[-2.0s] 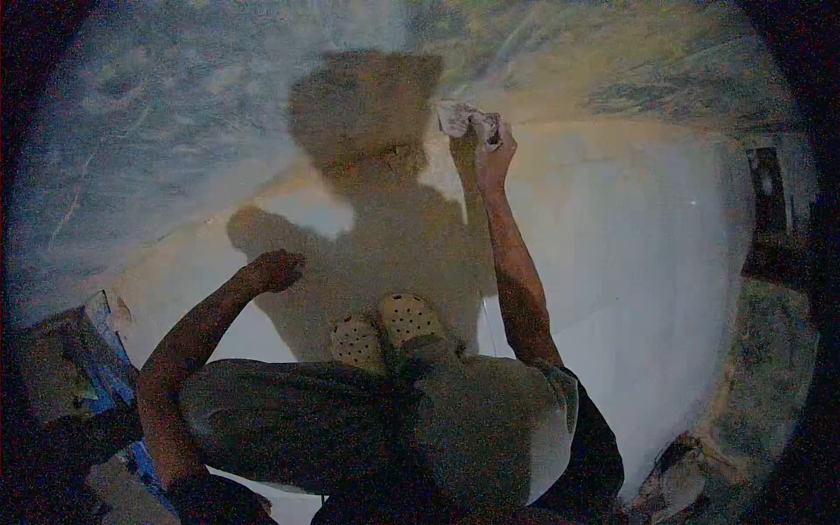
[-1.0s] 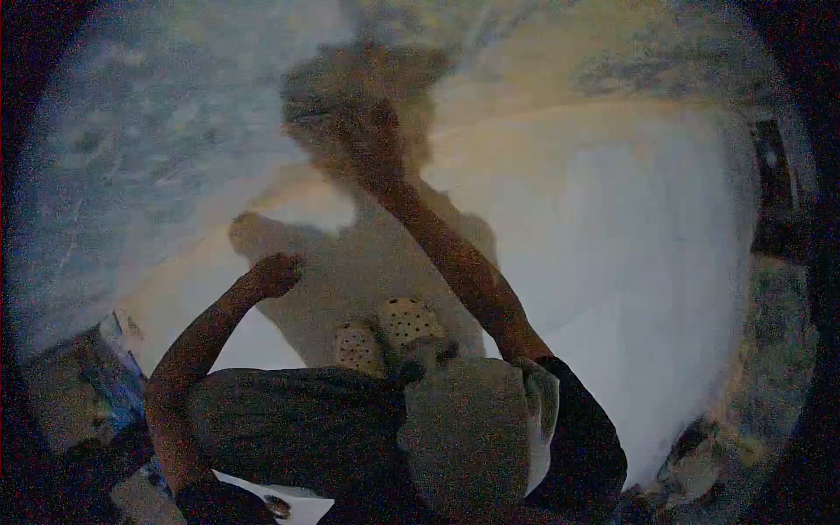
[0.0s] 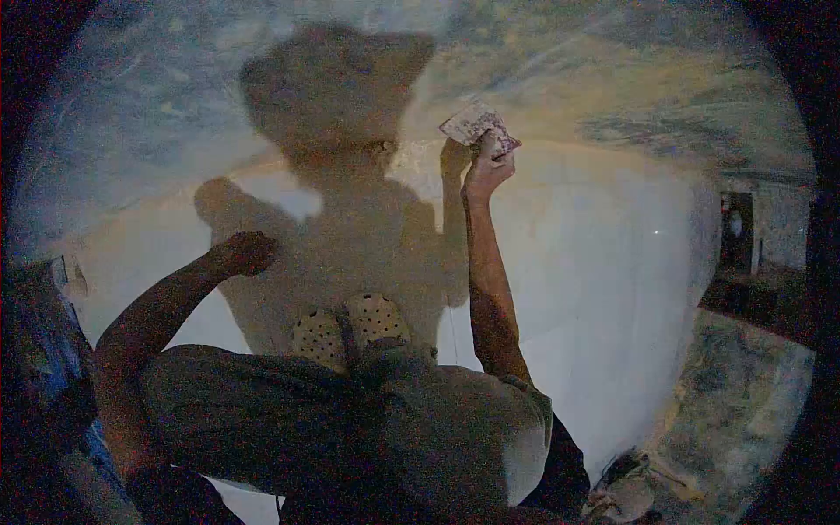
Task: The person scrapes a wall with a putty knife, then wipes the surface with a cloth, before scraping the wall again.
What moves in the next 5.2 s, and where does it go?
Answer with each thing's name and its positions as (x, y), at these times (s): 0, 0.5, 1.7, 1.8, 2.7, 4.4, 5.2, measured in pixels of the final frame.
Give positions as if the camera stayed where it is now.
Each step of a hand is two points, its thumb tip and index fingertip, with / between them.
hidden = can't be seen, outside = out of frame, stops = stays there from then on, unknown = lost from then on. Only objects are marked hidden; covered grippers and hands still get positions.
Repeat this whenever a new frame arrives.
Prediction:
plaster-stained wide putty knife: (478, 131) (381, 156) (381, 248) (453, 281) hidden hidden (391, 202)
left hand: (266, 262)/(273, 249) (270, 254)/(281, 241) (257, 250)/(254, 245) (259, 251)/(256, 247) (305, 212)/(301, 226) unknown
right hand: (497, 131)/(491, 133) (362, 150)/(367, 134) (403, 248)/(419, 232) (460, 279)/(472, 262) (401, 436)/(420, 424) unknown

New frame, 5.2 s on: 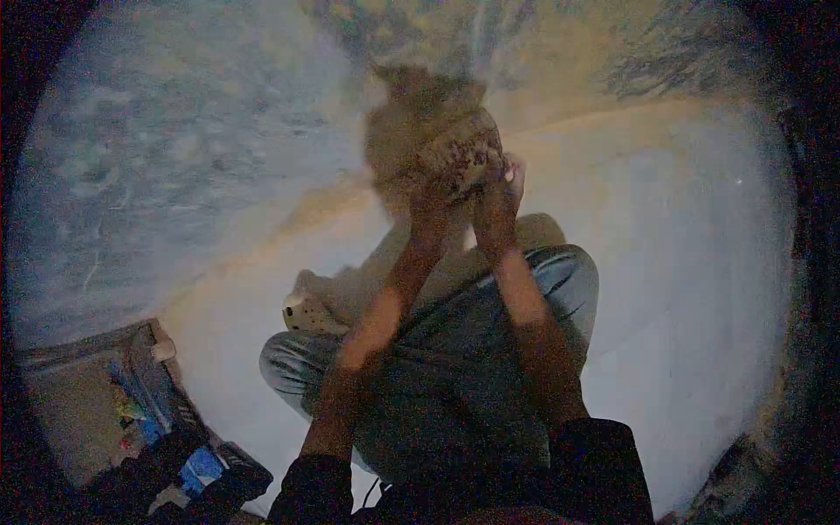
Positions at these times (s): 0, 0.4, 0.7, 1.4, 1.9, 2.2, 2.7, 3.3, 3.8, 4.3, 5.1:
plaster-stained wide putty knife: (462, 155) (460, 144) (473, 141) (477, 136) (479, 135) (479, 135) (480, 134) (478, 136) (478, 133) (478, 130) (471, 121)
left hand: (457, 183)/(454, 164) (460, 167)/(471, 155) (477, 151)/(486, 151) (477, 143)/(479, 145) (474, 143)/(478, 144) (474, 144)/(474, 142) (473, 147)/(474, 144) (468, 146)/(475, 146) (471, 144)/(472, 142) (472, 144)/(471, 140) (461, 137)/(458, 131)
right hand: (479, 163)/(488, 153) (470, 136)/(486, 129) (489, 127)/(497, 129) (490, 115)/(497, 123) (494, 112)/(501, 124) (493, 111)/(498, 127) (497, 114)/(505, 128) (494, 111)/(502, 128) (496, 108)/(504, 129) (495, 101)/(503, 121) (491, 92)/(502, 121)

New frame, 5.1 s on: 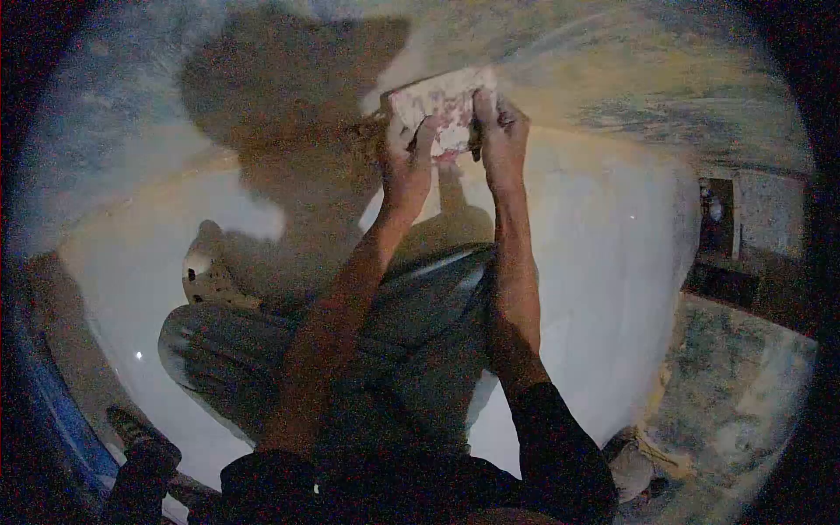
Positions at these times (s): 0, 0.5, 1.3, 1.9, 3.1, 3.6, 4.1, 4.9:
plaster-stained wide putty knife: (442, 112) (426, 122) (411, 136) (419, 130) (441, 124) (446, 132) (478, 121) (464, 126)
left hand: (429, 124)/(420, 115) (414, 136)/(394, 125) (400, 150)/(382, 137) (402, 140)/(395, 134) (415, 137)/(399, 125) (438, 164)/(447, 161) (462, 165)/(469, 166) (420, 233)/(419, 212)
right hand: (478, 94)/(472, 121) (457, 106)/(454, 130) (444, 118)/(440, 141) (450, 113)/(445, 138) (467, 111)/(452, 135) (457, 137)/(471, 130) (494, 129)/(497, 127) (480, 120)/(480, 116)

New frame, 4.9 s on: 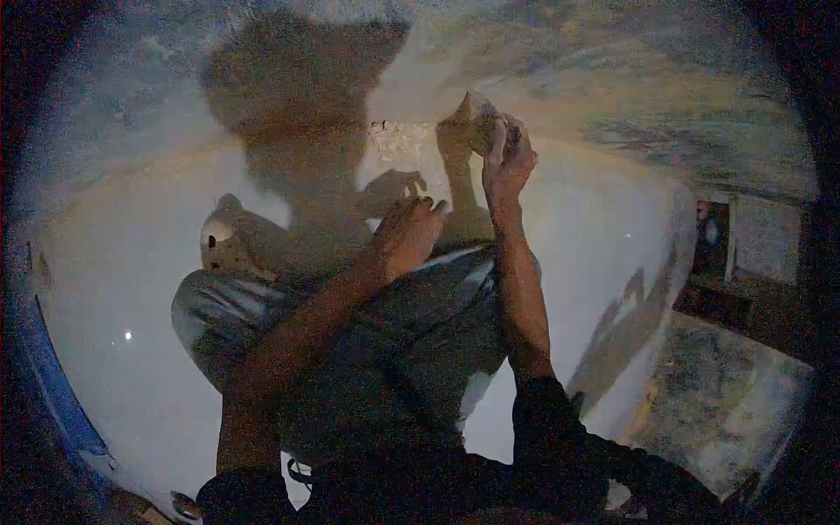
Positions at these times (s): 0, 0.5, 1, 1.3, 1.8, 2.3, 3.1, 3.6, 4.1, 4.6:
plaster-stained wide putty knife: (486, 126) (487, 126) (455, 129) (491, 129) (490, 128) (475, 133) (490, 143) (495, 137) (490, 140) (469, 145)
left hand: (437, 223)/(437, 204) (418, 226)/(424, 212) (431, 244)/(439, 232) (421, 237)/(429, 219) (413, 236)/(419, 223) (420, 237)/(423, 223) (431, 234)/(432, 223) (432, 234)/(435, 224) (427, 232)/(429, 220) (430, 236)/(432, 228)
right hand: (501, 121)/(500, 119) (502, 118)/(503, 119) (460, 130)/(464, 117) (504, 123)/(504, 122) (505, 131)/(504, 124) (465, 131)/(472, 118) (491, 153)/(503, 141) (497, 144)/(510, 131) (506, 139)/(510, 135) (480, 146)/(485, 132)

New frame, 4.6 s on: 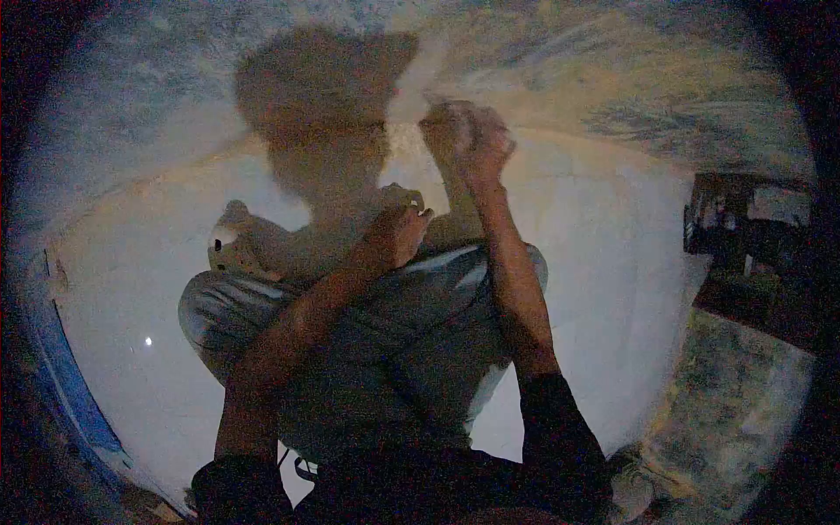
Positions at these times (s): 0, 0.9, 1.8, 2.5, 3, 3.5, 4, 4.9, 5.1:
plaster-stained wide putty knife: (454, 122) (448, 125) (474, 118) (477, 124) (481, 121) (486, 126) (485, 121) (473, 125) (476, 121)
left hand: (421, 233)/(423, 223) (426, 215)/(425, 205) (413, 225)/(416, 219) (422, 220)/(422, 210) (433, 225)/(438, 208) (432, 214)/(430, 204) (430, 217)/(435, 205) (430, 216)/(434, 201) (431, 221)/(434, 210)
right hand: (467, 122)/(473, 107) (454, 126)/(449, 112) (469, 131)/(476, 111) (483, 122)/(487, 116) (490, 113)/(485, 111) (498, 119)/(495, 122) (486, 116)/(490, 116) (479, 118)/(481, 116) (471, 124)/(486, 116)

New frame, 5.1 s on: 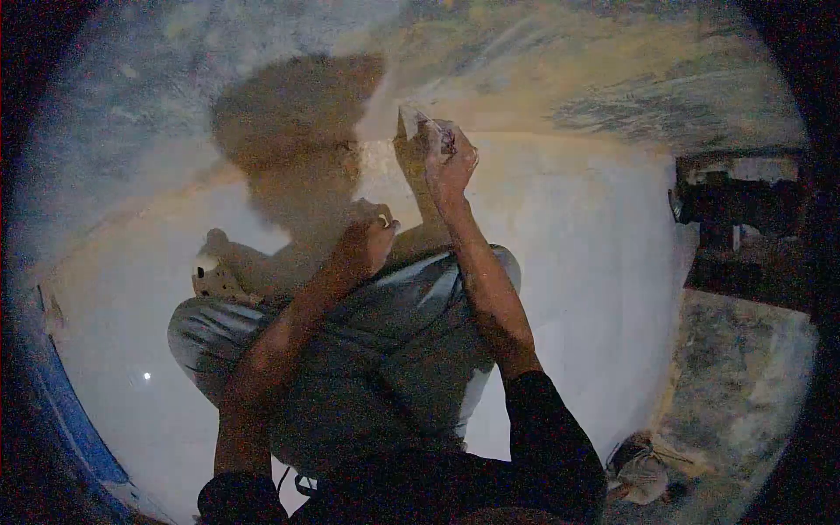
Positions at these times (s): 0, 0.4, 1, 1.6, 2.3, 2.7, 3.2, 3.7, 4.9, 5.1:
plaster-stained wide putty knife: (423, 130) (432, 123) (442, 129) (445, 137) (438, 136) (426, 137) (427, 136) (424, 138) (372, 169) (408, 144)
left hand: (387, 240)/(390, 228) (390, 243)/(392, 230) (387, 273)/(393, 260) outside outside/(292, 508) (228, 517)/(291, 483) (362, 242)/(350, 235) (379, 268)/(375, 252) (381, 264)/(376, 254) (388, 259)/(385, 251)
right hand: (418, 134)/(432, 124) (430, 119)/(442, 116) (433, 129)/(454, 119) (449, 131)/(458, 126) (456, 136)/(458, 134) (416, 137)/(433, 124) (433, 131)/(439, 134) (410, 138)/(433, 125) (368, 172)/(369, 166) (418, 140)/(423, 133)

